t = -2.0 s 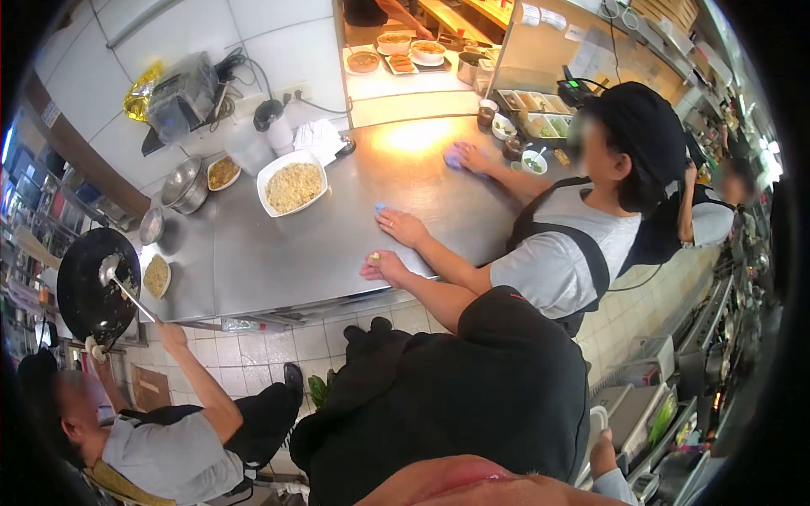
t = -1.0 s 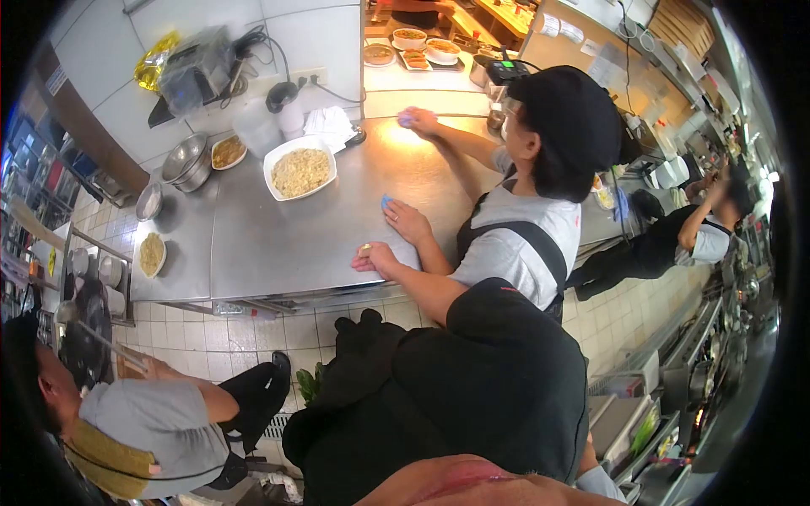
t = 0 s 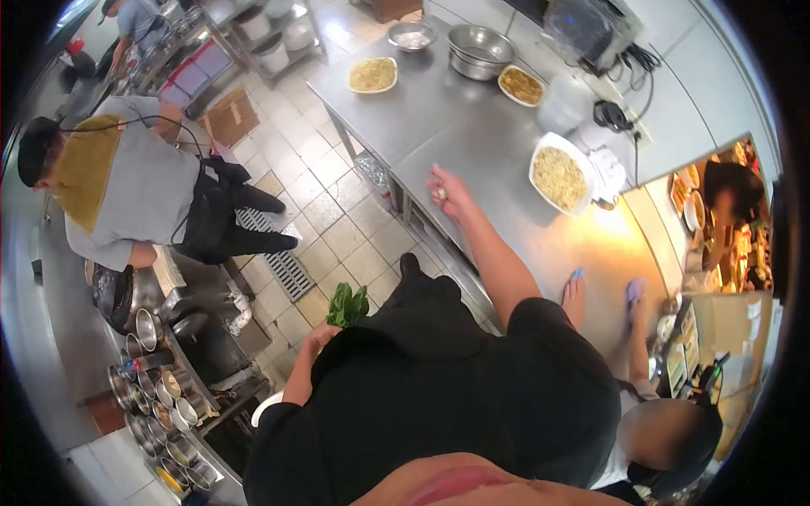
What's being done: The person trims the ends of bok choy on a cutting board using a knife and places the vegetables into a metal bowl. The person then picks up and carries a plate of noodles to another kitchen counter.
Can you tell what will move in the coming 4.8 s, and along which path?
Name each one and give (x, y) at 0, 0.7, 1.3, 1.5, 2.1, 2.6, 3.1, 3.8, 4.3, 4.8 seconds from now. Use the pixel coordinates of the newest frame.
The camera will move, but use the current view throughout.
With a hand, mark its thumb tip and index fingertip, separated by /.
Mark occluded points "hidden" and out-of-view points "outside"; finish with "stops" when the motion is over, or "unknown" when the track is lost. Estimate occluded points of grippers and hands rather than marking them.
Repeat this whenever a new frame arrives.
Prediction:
bunch of bok choy: (346, 310) (280, 271) (263, 187) (267, 164) (262, 79) (278, 23) outside outside outside outside
small white plate of fried rice: (372, 76) (363, 74) (443, 160) (486, 199) (463, 107) hidden hidden hidden hidden hidden
small bok choy stem trimmings: (440, 194) hidden hidden hidden (392, 104) (343, 54) hidden hidden hidden hidden
left hand: (342, 335)/(345, 326) (278, 276)/(283, 275) (257, 193)/(267, 191) (262, 166)/(269, 169) (261, 77)/(267, 79) (278, 22)/(283, 24) outside outside outside outside
right hand: (436, 165)/(431, 172) (385, 90)/(379, 93) (463, 208)/(460, 206) (493, 246)/(493, 242) (398, 89)/(399, 93) (344, 45)/(344, 50) outside outside outside outside

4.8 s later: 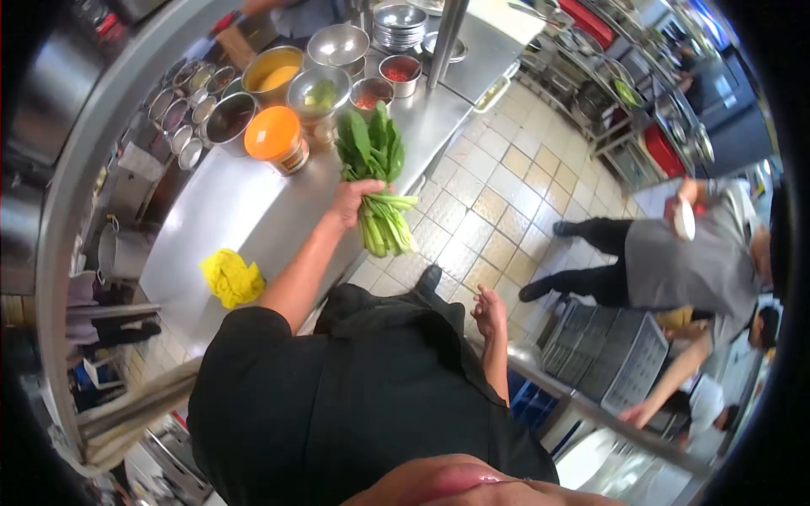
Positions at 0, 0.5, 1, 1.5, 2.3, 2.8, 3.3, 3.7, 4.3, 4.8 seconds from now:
bunch of bok choy: (376, 181) (273, 136) (337, 95) (434, 97) (487, 51) (506, 10) (512, 33) (504, 32) (501, 27) (496, 38)
shallow metal bowl: (400, 16) (400, 16) (400, 16) (410, 13) (492, 44) stops
left hand: (380, 184)/(385, 173) (272, 129)/(272, 122) (342, 92)/(335, 88) (442, 96)/(427, 93) (494, 50)/(480, 43) (509, 17)/(498, 11) (515, 42)/(499, 30) (511, 46)/(481, 27) (502, 48)/(482, 34) (486, 35)/(471, 35)
right hand: (484, 284)/(479, 283) (497, 121)/(490, 128) (471, 38)/(468, 38) (424, 25)/(420, 27) (506, 62)/(506, 59) (505, 67)/(503, 62) (511, 64)/(509, 63) (509, 51)/(509, 55) stops

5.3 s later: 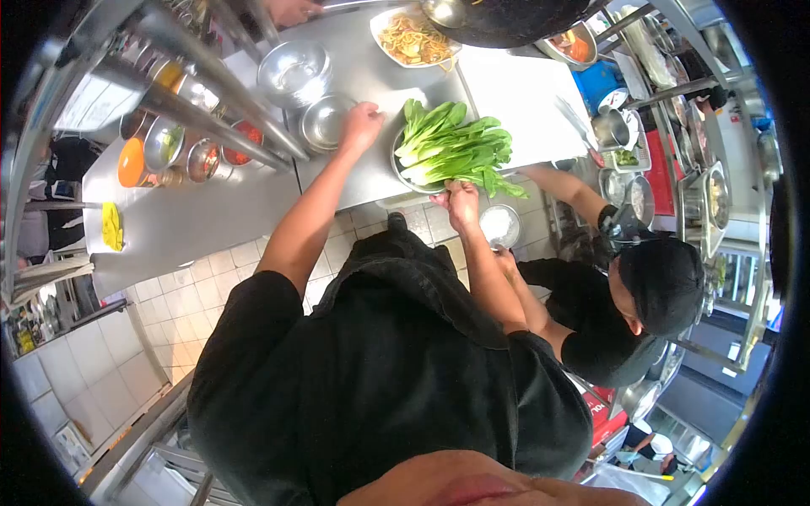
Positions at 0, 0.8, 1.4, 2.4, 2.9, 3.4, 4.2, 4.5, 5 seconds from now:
bunch of bok choy: (453, 149) (460, 148) (463, 145) (461, 130) (448, 82) (383, 48) (366, 47) stops
shallow metal bowl: (425, 159) (427, 162) (429, 161) (432, 149) (418, 102) (362, 63) (360, 52) (360, 52) hidden
white square plate of noodles: (414, 38) (414, 38) (414, 38) (393, 37) (357, 69) (331, 177) (267, 227) (222, 261) (153, 335)
metal bowl with floured meat: (499, 226) (499, 226) (499, 226) (499, 226) (499, 226) (499, 226) (544, 119) (520, 126) (322, 230)
left hand: (383, 113)/(375, 106) (413, 106)/(412, 109) (445, 73)/(442, 70) (378, 64)/(373, 57) (326, 117)/(323, 105) (308, 233)/(306, 211) (268, 272)/(261, 250) (248, 298)/(235, 278) (184, 351)/(176, 339)
right hand: (447, 183)/(445, 179) (450, 183)/(447, 186) (454, 184)/(451, 187) (456, 169)/(455, 168) (431, 113)/(429, 109) (380, 74)/(380, 69) (540, 144)/(525, 144) (452, 152)/(448, 161) (351, 233)/(355, 234)

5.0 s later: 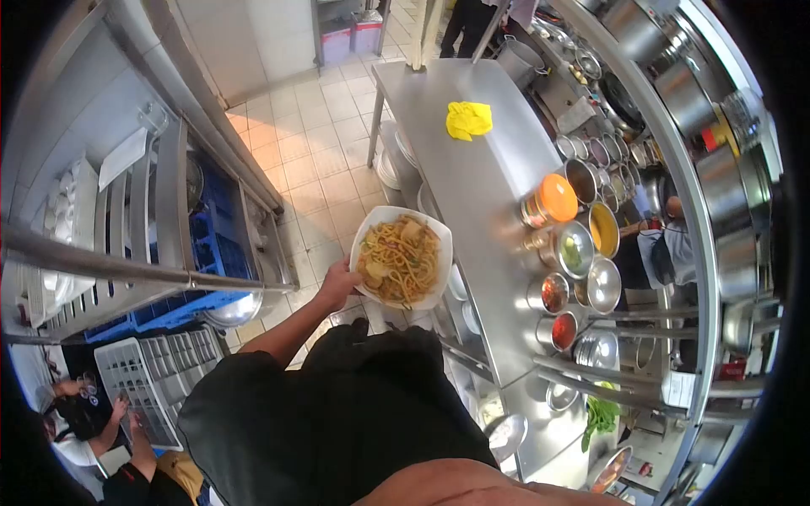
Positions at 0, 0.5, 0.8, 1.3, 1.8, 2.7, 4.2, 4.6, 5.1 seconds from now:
white square plate of noodles: (401, 258) (330, 119) (305, 55) outside outside outside outside hidden hidden
metal bowl with floured meat: (505, 436) (456, 188) (390, 90) (377, 40) (387, 1) outside outside hidden hidden
left hand: (361, 281)/(369, 260) (300, 153)/(302, 137) (283, 83)/(283, 75) (307, 11)/(308, 10) outside outside outside (372, 20)/(380, 26) (286, 49)/(280, 61)
right hand: (487, 439)/(480, 435) (469, 216)/(473, 216) (404, 108)/(402, 108) (381, 53)/(380, 55) (390, 6)/(389, 7) outside (361, 2)/(359, 8) (332, 47)/(333, 49) outside

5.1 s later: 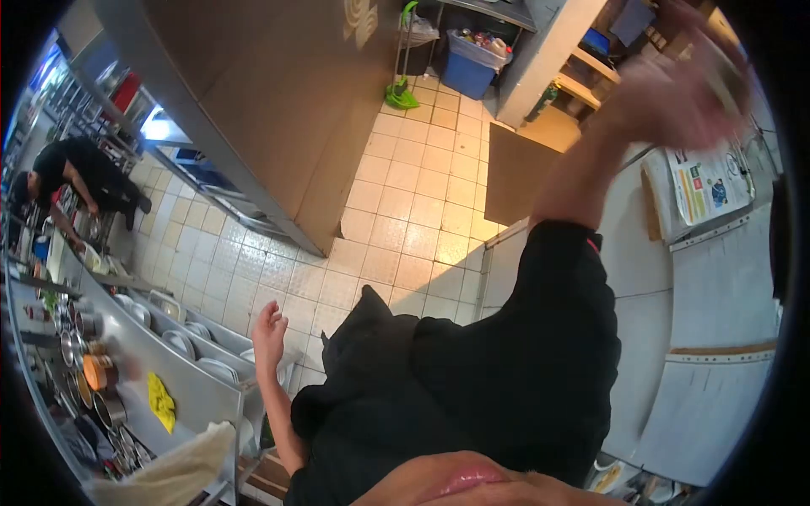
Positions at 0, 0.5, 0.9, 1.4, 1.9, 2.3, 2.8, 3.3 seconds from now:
left hand: (284, 321)/(274, 302) (215, 320)/(209, 306) (180, 292)/(178, 282) (168, 242)/(169, 241) (167, 190)/(169, 193) (154, 189)/(157, 191) (132, 169)/(134, 171) (70, 251)/(70, 258)
right hand: (688, 59)/(698, 53) (429, 130)/(433, 124) (292, 261)/(295, 261) (181, 207)/(184, 205) (209, 184)/(216, 185) (181, 149)/(185, 151) (146, 129)/(149, 130) (135, 119)/(138, 120)

